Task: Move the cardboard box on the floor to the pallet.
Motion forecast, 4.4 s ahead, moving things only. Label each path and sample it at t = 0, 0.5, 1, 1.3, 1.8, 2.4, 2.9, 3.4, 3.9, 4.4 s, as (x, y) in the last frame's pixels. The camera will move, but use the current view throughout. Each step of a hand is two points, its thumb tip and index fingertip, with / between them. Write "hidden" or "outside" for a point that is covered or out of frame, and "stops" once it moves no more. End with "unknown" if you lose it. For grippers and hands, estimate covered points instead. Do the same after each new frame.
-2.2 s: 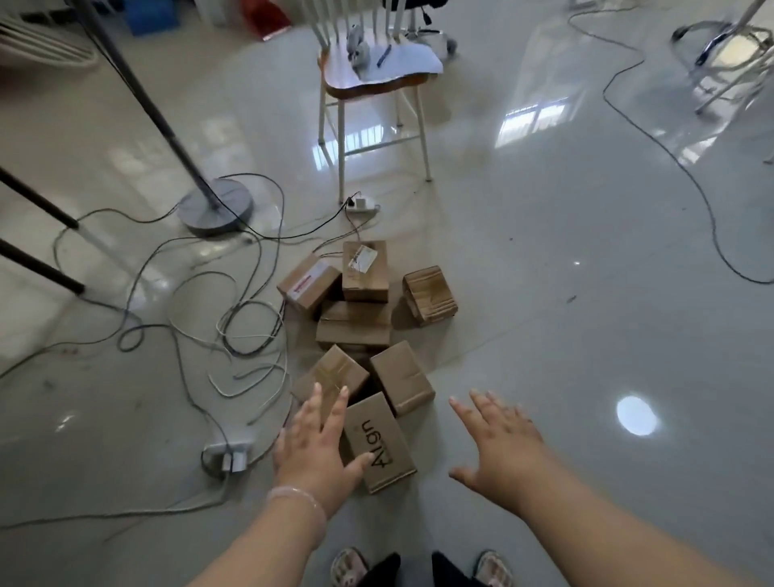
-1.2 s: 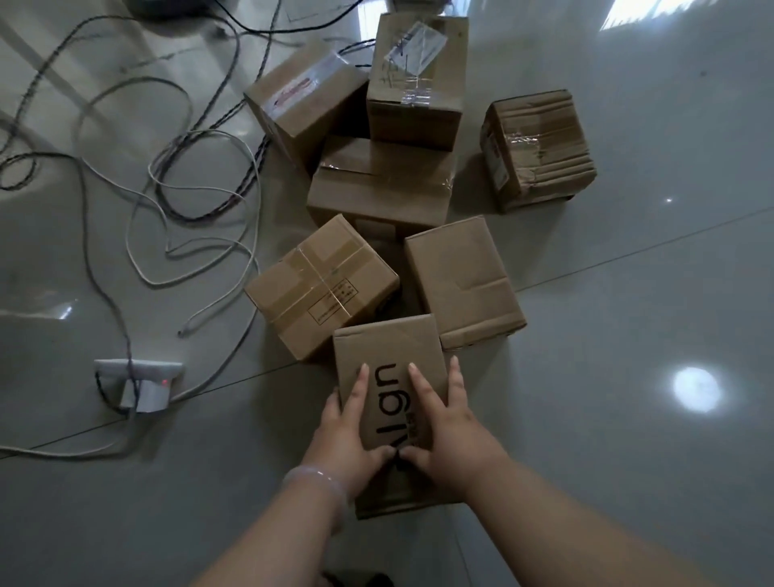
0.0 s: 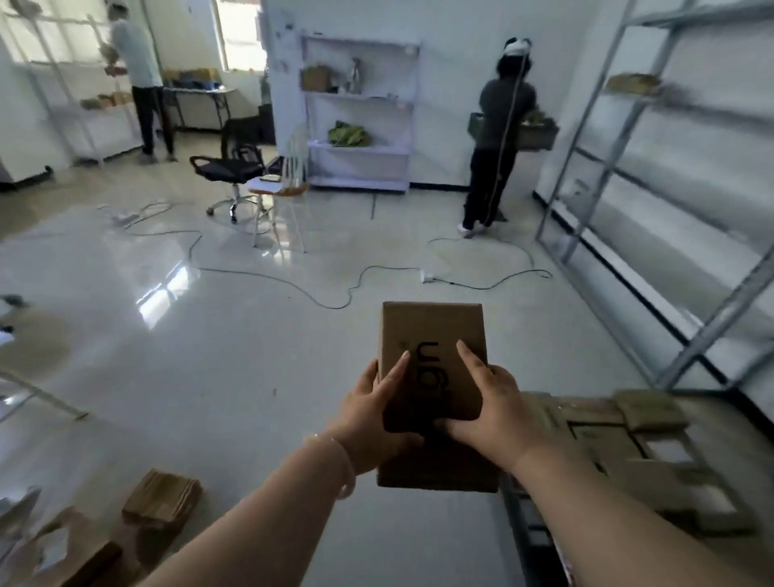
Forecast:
cardboard box with Algn logo: (434, 393) outside hidden hidden outside outside outside outside outside hidden
left hand: (418, 440)/(409, 351) outside outside outside outside outside outside outside outside outside
right hand: (434, 420)/(463, 337) outside unknown

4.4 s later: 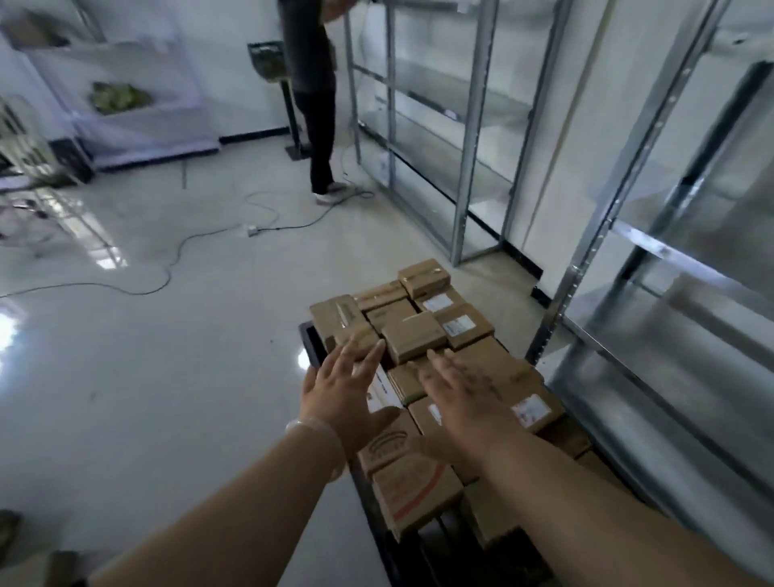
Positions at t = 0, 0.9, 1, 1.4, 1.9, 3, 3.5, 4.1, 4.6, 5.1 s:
left hand: (400, 398)/(380, 332) outside outside outside outside outside outside outside outside outside
right hand: (414, 416)/(413, 354) outside outside outside outside outside outside outside outside outside

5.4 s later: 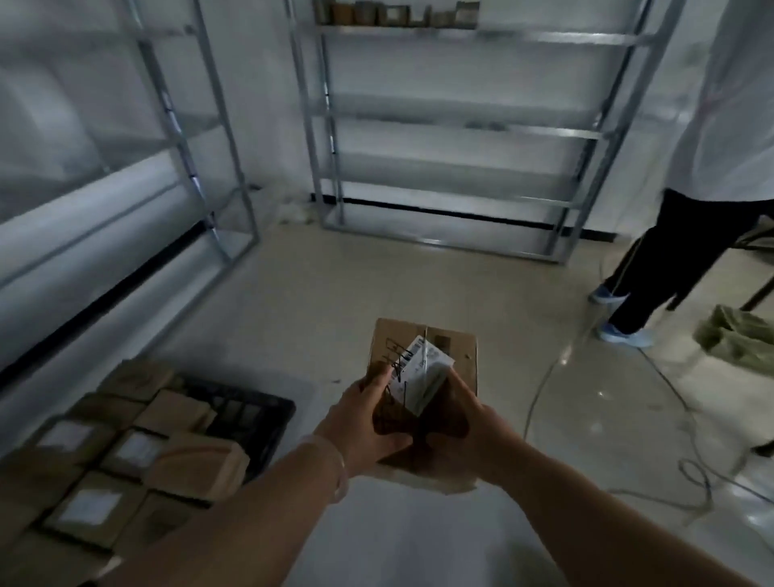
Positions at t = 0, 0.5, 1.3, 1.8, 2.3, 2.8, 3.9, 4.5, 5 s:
cardboard box with white label and handwriting: (423, 399) (264, 368) (214, 325) (221, 368) (220, 404) (213, 404) hidden hidden hidden
left hand: (411, 435)/(387, 363) (259, 399)/(225, 355) (220, 346)/(184, 330) (229, 379)/(199, 375) (231, 412)/(200, 420) (220, 417)/(190, 417) (142, 463)/(48, 529) outside outside
right hand: (430, 439)/(437, 364) (277, 394)/(278, 331) (230, 333)/(211, 302) (237, 373)/(221, 351) (238, 403)/(222, 390) (236, 401)/(214, 386) (174, 434)/(75, 471) outside unknown

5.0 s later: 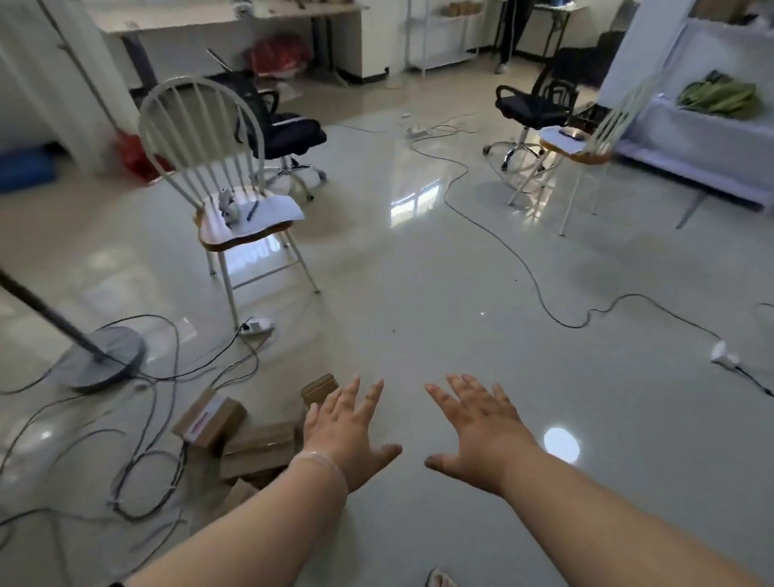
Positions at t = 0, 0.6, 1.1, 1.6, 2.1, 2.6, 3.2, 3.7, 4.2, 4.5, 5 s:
small creased cardboard box: (319, 391) (319, 391) (319, 391) (322, 397) (336, 343) (456, 276) outside outside outside outside outside
left hand: (399, 436)/(378, 371) (307, 369)/(281, 338) (321, 391)/(305, 370) (330, 411)/(310, 388) (338, 360)/(322, 327) (446, 295)/(445, 240) outside outside outside outside outside
right hand: (422, 449)/(430, 375) (346, 362)/(345, 322) (338, 384)/(335, 358) (330, 410)/(325, 381) (341, 355)/(342, 323) (455, 289)/(478, 249) outside outside outside unknown

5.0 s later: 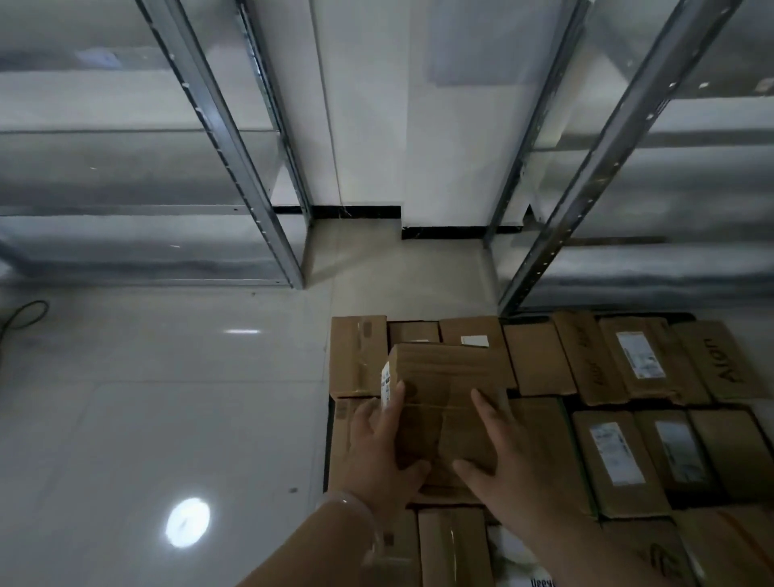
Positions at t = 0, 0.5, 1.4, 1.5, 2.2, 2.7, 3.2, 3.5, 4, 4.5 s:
small creased cardboard box: (445, 418) (421, 353) (411, 353) (413, 360) stops
left hand: (424, 463)/(401, 379) (410, 379)/(401, 338) (401, 389)/(398, 352) (403, 388)/(400, 349) (557, 496)/(572, 430) outside unknown
right hand: (450, 453)/(480, 380) (426, 370)/(441, 339) (416, 381)/(430, 348) (416, 386)/(432, 349) (532, 519)/(590, 472) outside unknown

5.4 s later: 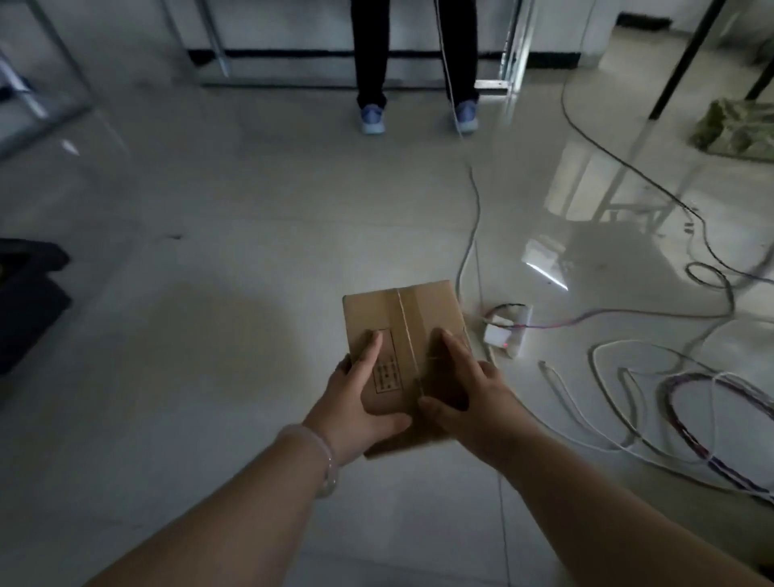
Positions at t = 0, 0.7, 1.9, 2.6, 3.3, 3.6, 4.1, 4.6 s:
cardboard box with crossed tape and stamp: (408, 366) outside hidden hidden hidden hidden hidden hidden

